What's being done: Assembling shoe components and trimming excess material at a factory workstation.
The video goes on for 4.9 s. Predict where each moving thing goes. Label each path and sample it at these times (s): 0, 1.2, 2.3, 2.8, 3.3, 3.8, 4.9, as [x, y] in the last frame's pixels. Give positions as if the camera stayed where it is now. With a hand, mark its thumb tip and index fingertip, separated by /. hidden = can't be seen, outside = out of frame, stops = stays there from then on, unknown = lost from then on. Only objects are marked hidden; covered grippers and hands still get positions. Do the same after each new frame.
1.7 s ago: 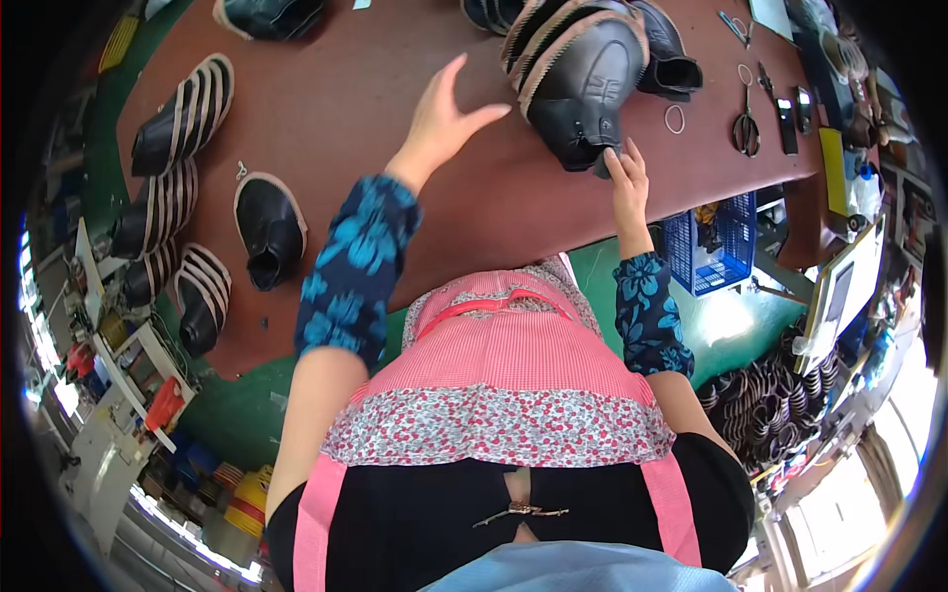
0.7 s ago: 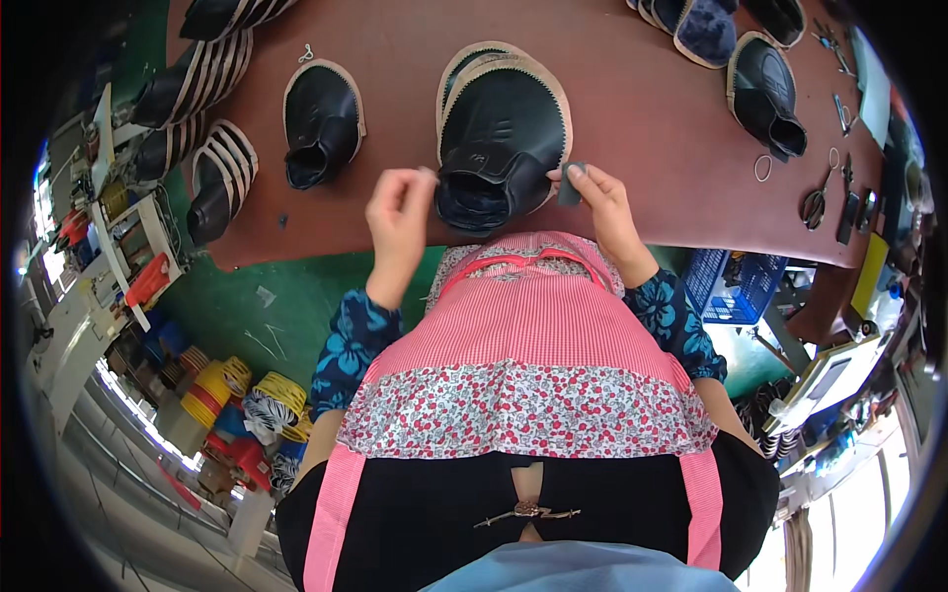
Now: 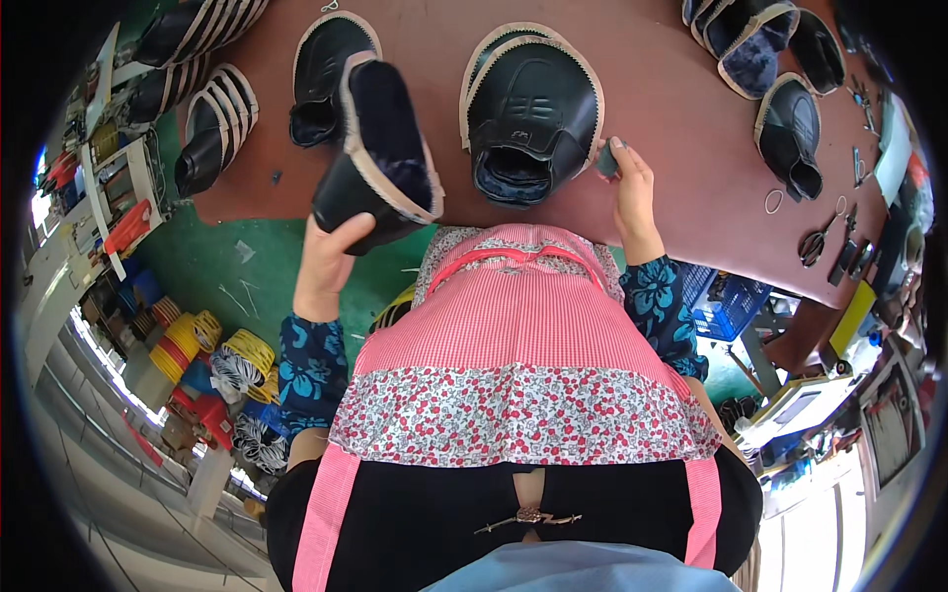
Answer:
small grey rubber block: [607, 158] [591, 147] [582, 159] [591, 159] [745, 123] hidden [619, 215]
black leather shoe upper: hidden [524, 105] [259, 83] [234, 103] stops
black leather shoe upper: hidden hidden outside outside outside [651, 93] [553, 133]
left hand: [368, 218]/[359, 166] [367, 101]/[350, 94] [258, 132]/[259, 124] [425, 7]/outside outside [611, 170]/[573, 134] [582, 230]/[566, 212]
right hand: [615, 141]/[597, 141] [592, 130]/[582, 135] [592, 138]/[578, 148] [599, 137]/[586, 151] [764, 118]/[746, 115] [708, 117]/[714, 147] [622, 207]/[608, 207]

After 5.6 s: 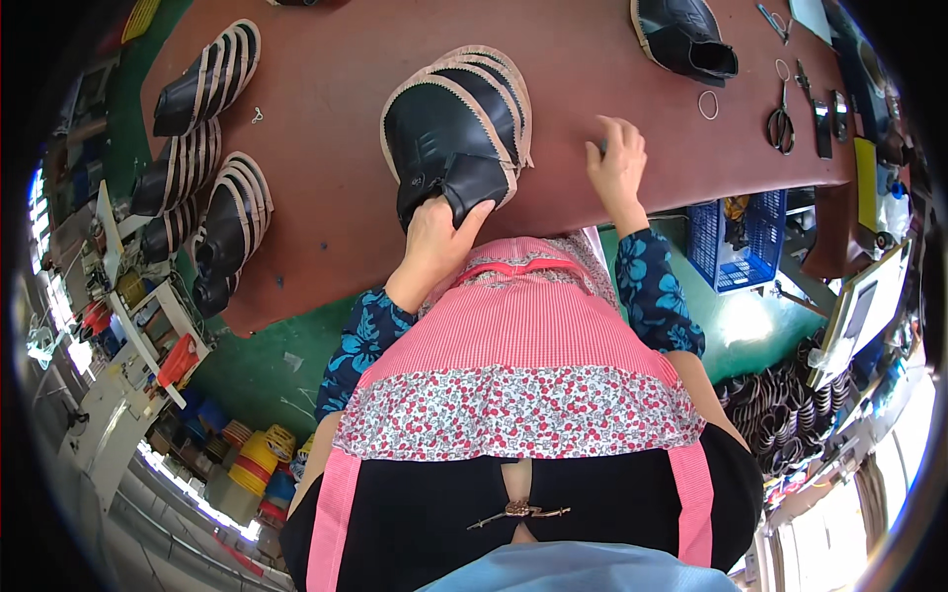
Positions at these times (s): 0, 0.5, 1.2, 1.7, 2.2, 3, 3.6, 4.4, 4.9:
small grey rubber block: [598, 149] [604, 153] [604, 153] [604, 153] [604, 153] [604, 153] [468, 122] hidden hidden
black-handled scissors: [781, 121] [781, 121] [681, 173] [557, 215] [692, 146] stops
black leather shoe upper: [444, 151] [427, 146] [445, 139] [450, 144] [464, 141] [332, 194] stops
black leather shoe upper: hidden hidden hidden hidden hidden [443, 137] [437, 138] [439, 142] [405, 160]
left hand: [488, 205]/[469, 206] [502, 195]/[479, 190] [511, 185]/[494, 183] [513, 200]/[495, 200] [514, 231]/[489, 228] [486, 219]/[465, 194] [492, 205]/[494, 199] [494, 192]/[493, 189] [439, 248]/[421, 239]
right hand: [591, 139]/[602, 121] [733, 136]/[738, 133] [662, 197]/[662, 183] [549, 229]/[555, 230] [682, 157]/[701, 148] [526, 154]/[526, 150] [466, 124]/[483, 121] [421, 155]/[441, 146] [578, 129]/[592, 142]

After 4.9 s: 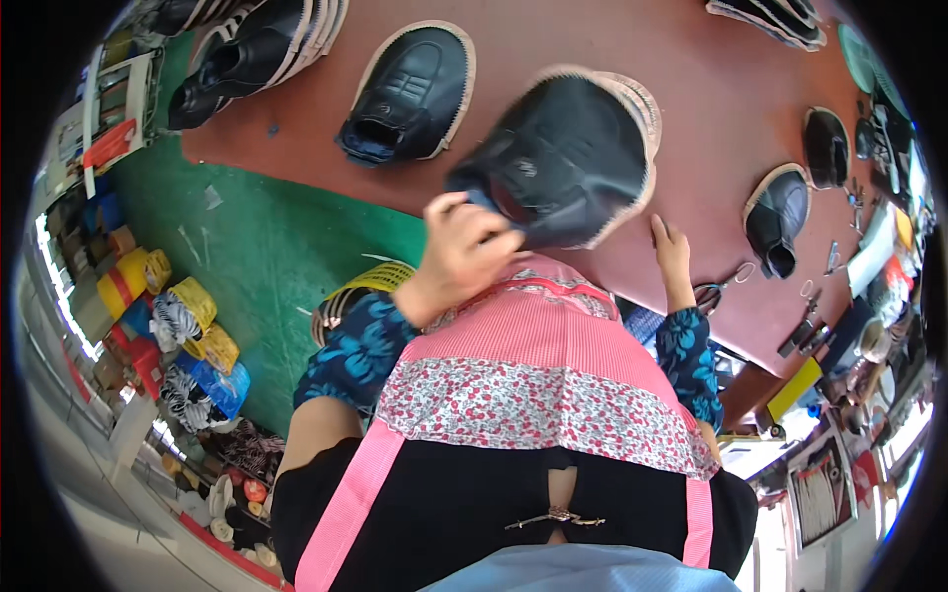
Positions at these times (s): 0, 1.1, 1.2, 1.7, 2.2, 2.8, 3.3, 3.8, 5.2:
small grey rubber block: hidden hidden hidden hidden [646, 224] [617, 239] [581, 257] [652, 258] [681, 202]
black-handled scissors: [711, 293] [711, 293] [711, 293] [711, 293] [711, 293] [711, 293] [711, 293] [711, 293] [641, 204]
black leather shoe upper: [555, 163] [430, 87] [430, 87] hidden hidden hidden hidden hidden hidden
black leather shoe upper: hidden [594, 153] [590, 156] [413, 85] [415, 84] hidden hidden hidden hidden
black leather shoe upper: hidden hidden hidden [588, 141] [588, 141] [375, 89] [393, 85] stops
black leather shoe upper: [776, 218] [776, 218] [776, 218] [776, 218] [776, 218] [749, 189] [625, 190] [618, 185] [604, 175]
left hand: [513, 256]/[511, 243] [567, 228]/[569, 220] [572, 224]/[571, 216] [409, 174]/[392, 164] [566, 220]/[569, 197] [382, 128]/[363, 110] [480, 166]/[481, 157] [589, 191]/[590, 179] [585, 155]/[577, 156]
right hand: [655, 217]/[652, 231] [607, 177]/[606, 187] [604, 172]/[598, 180] [651, 222]/[650, 229] [646, 216]/[647, 229] [723, 224]/[731, 224] [583, 264]/[593, 257] [666, 248]/[654, 257] [653, 222]/[666, 204]

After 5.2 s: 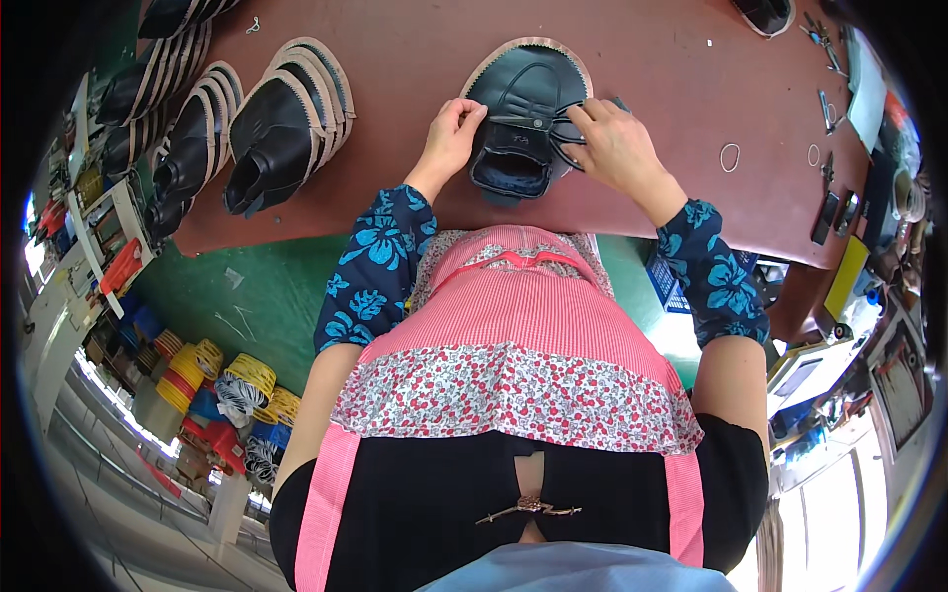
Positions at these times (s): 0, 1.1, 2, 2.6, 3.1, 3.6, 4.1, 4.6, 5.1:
small grey rubber block: [619, 105] [619, 105] [619, 105] [628, 113] [628, 91] [636, 39] stops
black-handled scissors: [551, 129] [719, 173] stops
black leather shoe upper: [524, 118] [253, 146] hidden hidden hidden hidden hidden hidden hidden
black leather shoe upper: [764, 15] outside [417, 104] [421, 80] [194, 127] stops
left hand: [482, 108]/[479, 113] [268, 196]/[231, 175] [377, 177]/[376, 169] [407, 157]/[401, 144] [154, 154]/[138, 140] outside unknown
right hand: [571, 141]/[575, 115] outside [566, 123]/[575, 109] [607, 100]/[633, 99] [615, 74]/[638, 78] [629, 22]/[650, 29] [632, 31]/[655, 35] [628, 22]/[651, 26] [634, 27]/[658, 30]

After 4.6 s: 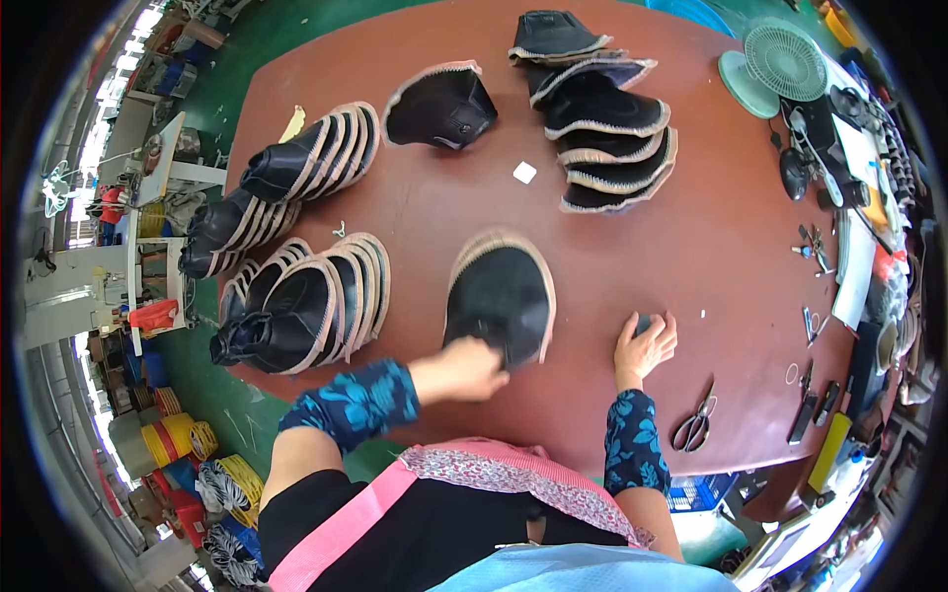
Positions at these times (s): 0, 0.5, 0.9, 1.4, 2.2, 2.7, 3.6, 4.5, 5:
small grey rubber block: [643, 324] [644, 327] [643, 327] [642, 322] [627, 398] [608, 403] [576, 384] [628, 353] [606, 387]
black leather shoe upper: [499, 303] [537, 336] [537, 336] [537, 336] [537, 336] [537, 336] [523, 389] [443, 395] [433, 322]
black leather shoe upper: [441, 107] [441, 107] [503, 197] [524, 298] [520, 402] [411, 350] [419, 363] [419, 363] hidden
left hand: [502, 380]/[486, 367] [467, 236]/[461, 200] [499, 106]/[493, 114] [503, 375]/[518, 327] [528, 466]/[520, 454] [422, 393]/[414, 381] [519, 453]/[525, 449] [411, 472]/[419, 468] [460, 409]/[453, 394]
right hand: [636, 316]/[654, 316] [639, 320]/[658, 321] [637, 318]/[657, 318] [635, 316]/[656, 317] [609, 407]/[615, 401] [601, 409]/[600, 404] [556, 400]/[562, 398] [610, 364]/[616, 363] [594, 392]/[597, 391]

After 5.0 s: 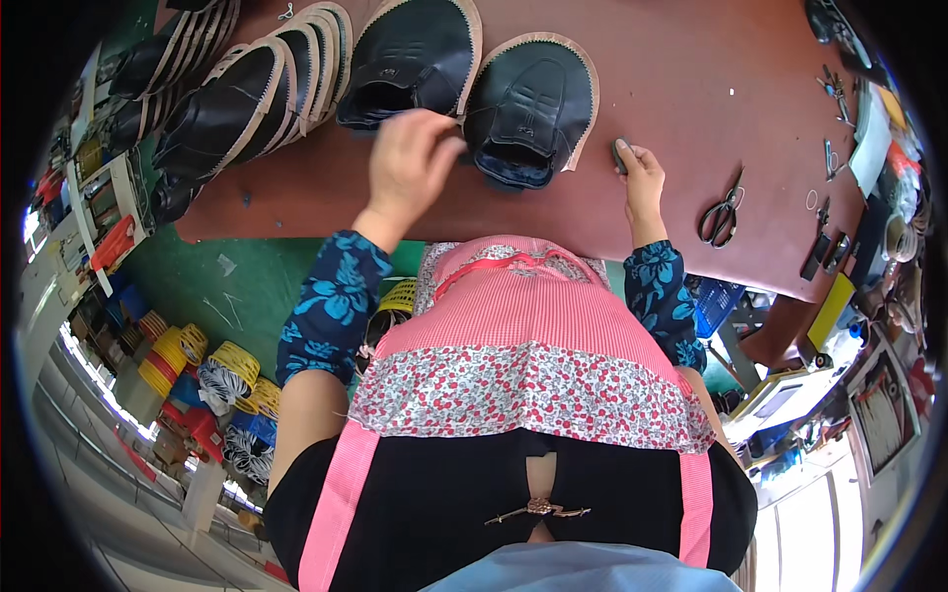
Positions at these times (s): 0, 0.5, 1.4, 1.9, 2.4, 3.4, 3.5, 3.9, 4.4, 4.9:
small grey rubber block: [619, 154] [528, 80] [546, 86] [555, 90] [603, 119] [677, 177] stops
black leather shoe upper: [530, 111] [518, 111] [523, 110] [518, 108] [524, 105] [393, 75] [396, 63] outside outside outside
nested stack of fur-lined shoe uppers: hidden hidden hidden hidden hidden hidden hidden outside outside [711, 42]
left hand: [458, 143]/[449, 118] [536, 184]/[537, 135] [536, 185]/[538, 136] [539, 182]/[537, 135] [539, 179]/[537, 130] [399, 160]/[403, 142] [400, 134]/[396, 107] outside unknown
right hand: [616, 145]/[617, 147] [513, 88]/[526, 76] [509, 103]/[525, 92] [545, 97]/[556, 88] [513, 92]/[523, 81] [672, 170]/[684, 172] [672, 168]/[683, 171] [674, 170]/[686, 171] [672, 168]/[682, 169] [676, 175]/[685, 168]

